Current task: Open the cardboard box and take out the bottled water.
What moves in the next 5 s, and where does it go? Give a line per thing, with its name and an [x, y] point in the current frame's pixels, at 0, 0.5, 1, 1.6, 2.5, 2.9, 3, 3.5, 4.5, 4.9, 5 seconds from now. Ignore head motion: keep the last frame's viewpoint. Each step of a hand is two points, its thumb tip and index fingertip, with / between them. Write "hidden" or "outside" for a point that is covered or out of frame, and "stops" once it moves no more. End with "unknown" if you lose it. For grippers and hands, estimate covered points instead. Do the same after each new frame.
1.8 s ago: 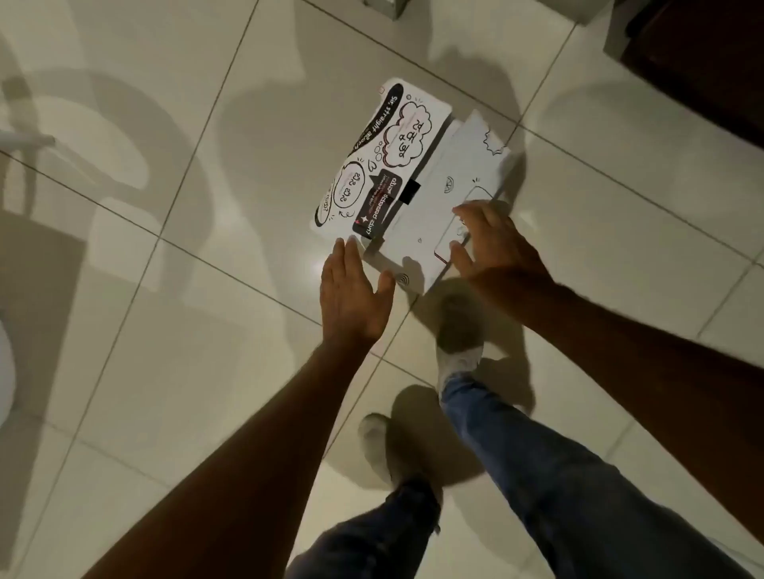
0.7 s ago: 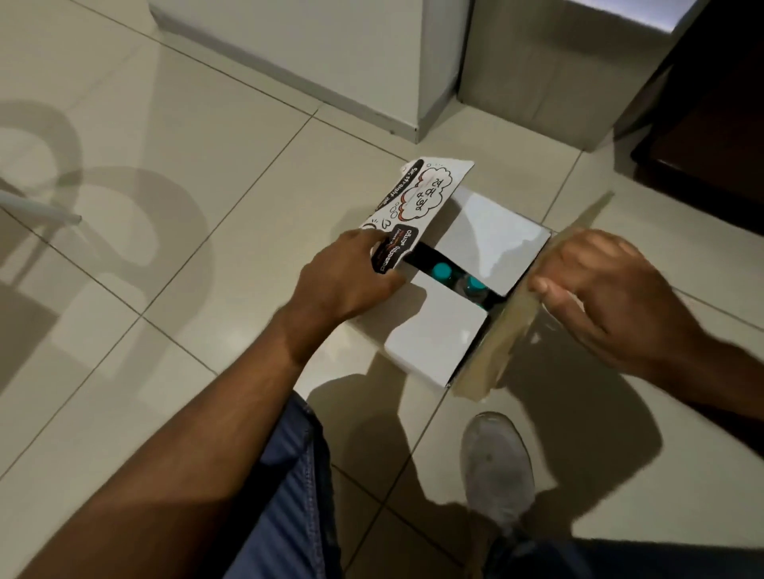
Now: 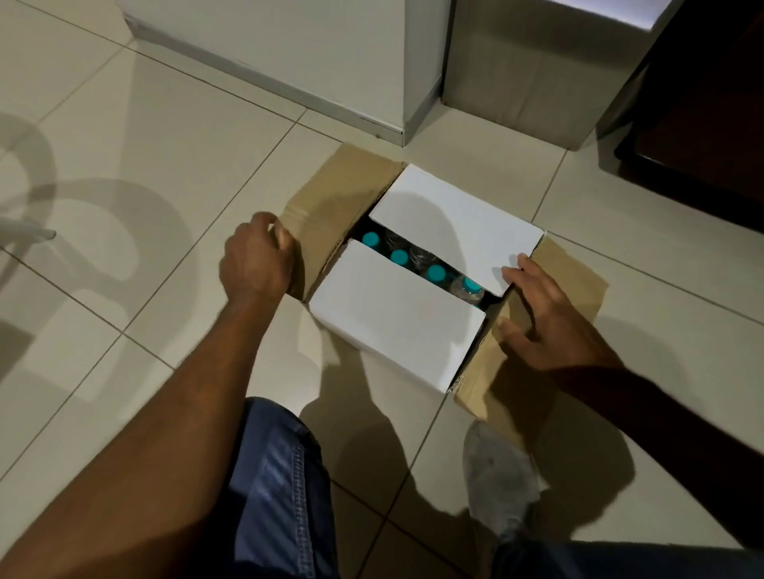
cardboard box: [430, 281] [432, 279] [432, 272] [434, 273] [424, 297] [422, 292] [422, 292] [414, 306] [428, 283] stops
water bottle with teal cap: hidden hidden [408, 207] [408, 207] [408, 207] [408, 207] [408, 207] [408, 207] [430, 205] [438, 205] [439, 203]
water bottle with teal cap: hidden hidden [444, 225] [444, 225] [444, 225] [444, 225] [444, 225] [444, 225] [443, 220] [461, 216] [469, 213]
left hand: [277, 229]/[273, 225] [328, 232]/[326, 238] [394, 265]/[386, 242] [358, 212]/[345, 251] [344, 341]/[343, 255] [342, 333]/[333, 245] [342, 333]/[331, 244] [374, 272]/[341, 221] [419, 208]/[414, 196] [438, 197]/[431, 186] [442, 195]/[434, 185]
right hand: [498, 321]/[505, 269] [490, 297]/[500, 248] [560, 222]/[593, 184] [561, 224]/[580, 181] [537, 227]/[529, 230] [538, 223]/[525, 226] [537, 223]/[525, 225] [533, 227]/[530, 210] [443, 228]/[444, 209] [458, 217]/[465, 194] [470, 211]/[478, 187]

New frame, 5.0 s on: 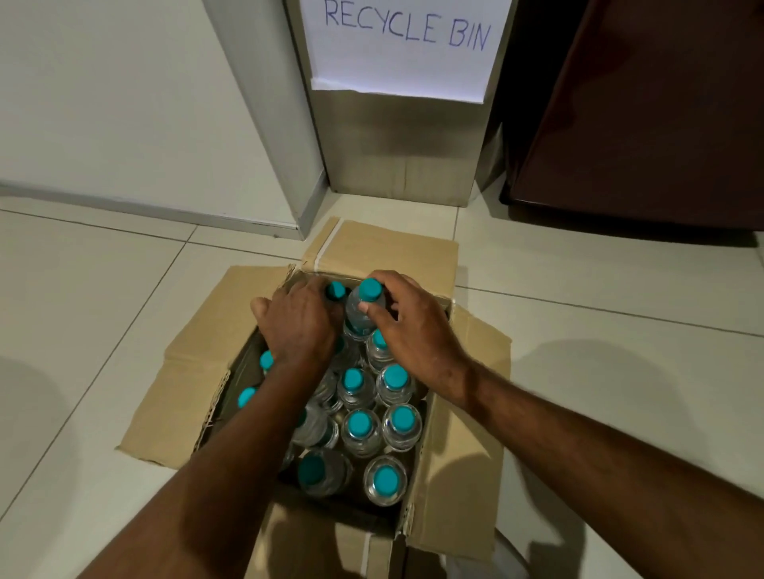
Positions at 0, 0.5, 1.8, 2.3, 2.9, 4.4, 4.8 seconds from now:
cardboard box: [334, 404] [334, 404] [334, 404] [343, 407] [331, 425] [311, 412] [311, 412]
water bottle with teal cap: [335, 300] [361, 236] [472, 305] [462, 306] stops
water bottle with teal cap: [364, 306] [459, 245] [495, 340] stops
water bottle with teal cap: [380, 346] [380, 346] [380, 346] [380, 346] [380, 346] [363, 347] [356, 331]
water bottle with teal cap: [424, 342] [424, 342] [424, 342] [424, 342] [424, 342] [398, 343] [397, 337]
left hand: [336, 291]/[326, 281] [372, 216]/[347, 200] [480, 308]/[474, 287] [442, 282]/[422, 260] [262, 345]/[250, 310] [375, 342]/[365, 322] [369, 320]/[357, 297]
right hand: [364, 303]/[367, 276] [495, 222]/[509, 199] [486, 333]/[501, 314] [492, 337]/[518, 313] [418, 366]/[439, 322] [403, 338]/[408, 315] [401, 319]/[410, 295]

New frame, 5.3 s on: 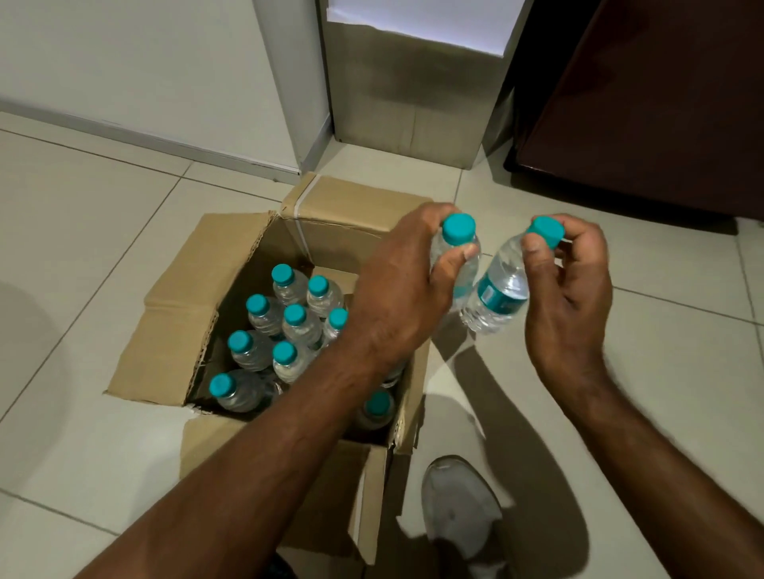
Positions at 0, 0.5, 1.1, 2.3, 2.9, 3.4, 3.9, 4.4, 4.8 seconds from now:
water bottle with teal cap: [454, 257] [467, 316] [464, 319] [457, 323] stops
water bottle with teal cap: [507, 277] [497, 326] [493, 331] stops
water bottle with teal cap: [335, 327] [335, 327] [335, 327] [343, 325] [361, 272] [472, 333] [467, 365] [462, 364] [452, 362]
water bottle with teal cap: [383, 324] [383, 324] [383, 324] [375, 322] [397, 276] [533, 323] [516, 370] [498, 375] [496, 375]
left hand: [468, 246]/[455, 219] [475, 321]/[479, 295] [465, 317]/[471, 282] [341, 325]/[341, 301] [372, 267]/[356, 240] [508, 323]/[494, 286] [484, 371]/[485, 344] [469, 372]/[475, 340] [412, 319]/[417, 293]
right hand: [539, 244]/[543, 231] [502, 308]/[509, 294] [500, 322]/[510, 297] [375, 327]/[377, 303] [404, 257]/[419, 236] [550, 298]/[561, 274] [518, 357]/[529, 341] [497, 367]/[506, 341] [472, 318]/[479, 292]

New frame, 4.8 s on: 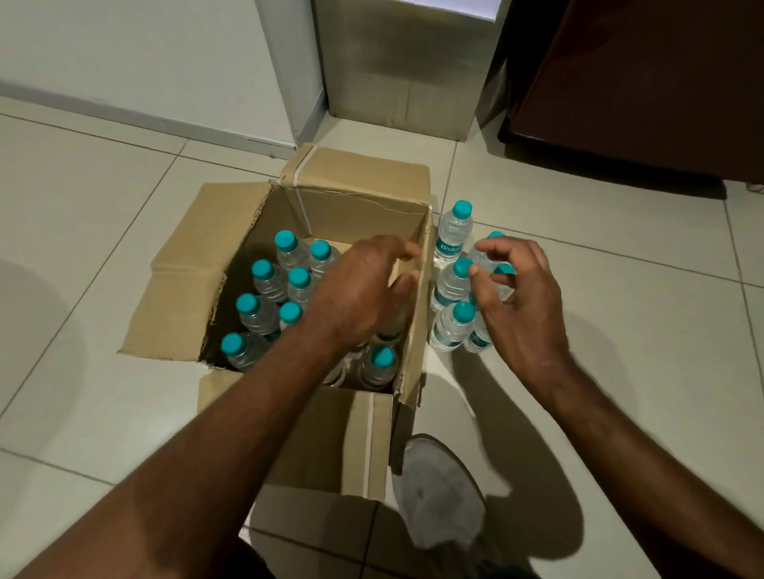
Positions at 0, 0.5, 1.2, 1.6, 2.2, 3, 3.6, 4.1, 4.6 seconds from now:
water bottle with teal cap: [353, 323] [354, 324] [347, 277] [408, 273] [466, 355] [458, 367] stops
water bottle with teal cap: [386, 313] [385, 315] [389, 272] [470, 245] [523, 358] [501, 366] stops
left hand: [412, 273]/[417, 248] [362, 323]/[359, 294] [357, 269]/[347, 238] [433, 267]/[421, 232] [480, 361]/[481, 323] [466, 370]/[469, 338] [397, 318]/[396, 292] [324, 365]/[325, 328] [334, 358]/[334, 327]
right hand: [469, 269]/[476, 245] [382, 325]/[381, 283] [395, 263]/[401, 241] [487, 234]/[493, 212] [531, 355]/[533, 331] [503, 366]/[510, 338] [446, 304]/[445, 283] [375, 374]/[366, 334] [374, 372]/[369, 346]

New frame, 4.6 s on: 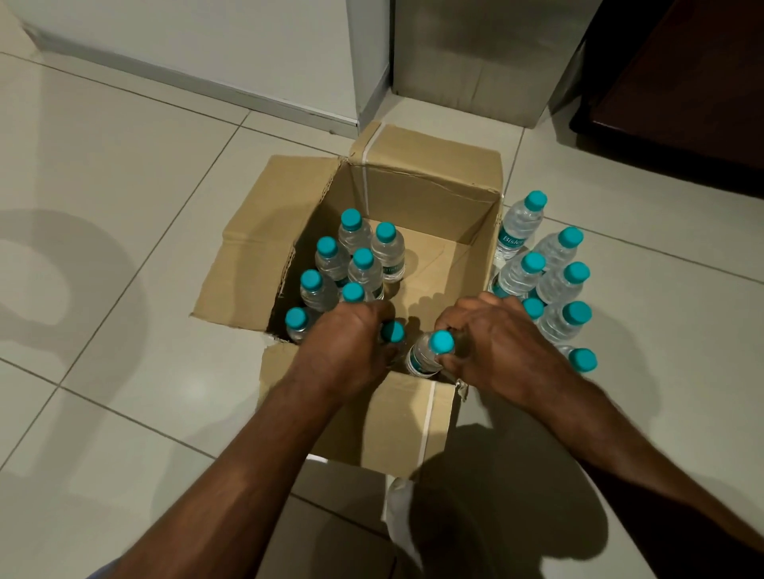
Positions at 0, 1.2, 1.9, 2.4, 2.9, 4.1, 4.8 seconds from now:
water bottle with teal cap: [389, 338] [537, 401] [533, 408] [532, 414] stops
water bottle with teal cap: [429, 352] [606, 420] [580, 414] [589, 420] stops
water bottle with teal cap: [301, 324] [301, 324] [301, 324] [301, 324] hidden hidden [448, 287]
water bottle with teal cap: [353, 295] [353, 295] [353, 295] [353, 295] [353, 295] [371, 318] [527, 324]
left hand: [398, 342]/[399, 311] [562, 424]/[566, 371] [540, 425]/[546, 385] [543, 386]/[550, 349] [381, 315]/[370, 281] [327, 311]/[299, 293] [503, 285]/[457, 243]
right hand: [436, 361]/[432, 334] [616, 436]/[631, 409] [589, 424]/[586, 394] [618, 402]/[615, 371] [421, 313]/[431, 278] [366, 313]/[373, 277] [566, 317]/[582, 271]

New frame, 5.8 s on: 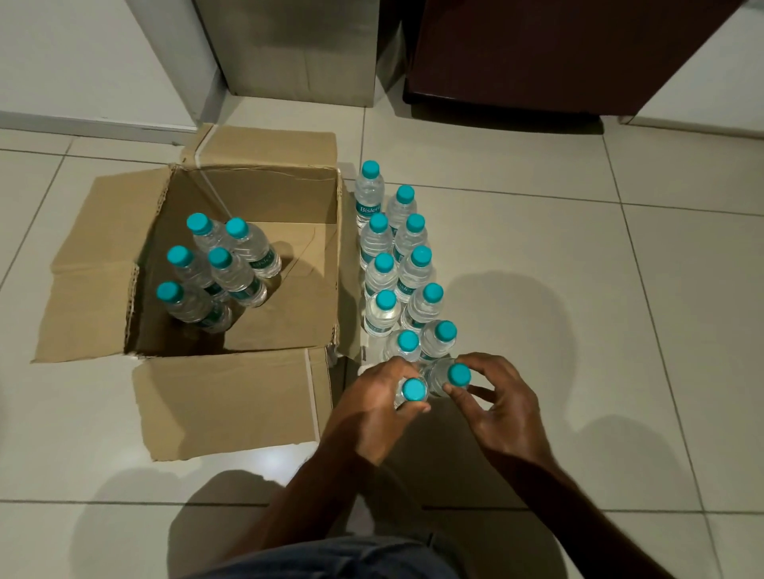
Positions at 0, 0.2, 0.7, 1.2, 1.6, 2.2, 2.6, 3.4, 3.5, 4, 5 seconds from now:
water bottle with teal cap: [192, 306] [192, 306] [192, 306] [192, 306] [193, 305] [194, 305] [197, 232] [352, 116] [352, 123] [351, 162] hidden
water bottle with teal cap: [236, 276] [236, 276] [236, 276] [236, 276] [236, 276] [230, 284] [245, 210] [390, 111] [389, 128] [385, 161] [374, 140]
left hand: [428, 407]/[419, 371] [426, 406]/[419, 372] [425, 393]/[411, 355] [274, 297]/[253, 268] [199, 295]/[170, 281] [179, 307]/[175, 295] [199, 205]/[171, 178] [358, 92]/[348, 68] [361, 99]/[353, 80] [361, 145]/[354, 136] [278, 176]/[274, 158]
right hand: [449, 390]/[456, 362] [447, 391]/[455, 363] [451, 374]/[457, 342] [318, 284]/[322, 252] [225, 272]/[221, 226] [215, 281]/[210, 256] [234, 187]/[238, 154] [389, 93]/[401, 72] [390, 107]/[401, 89] [386, 152]/[389, 143] [321, 157]/[317, 138]

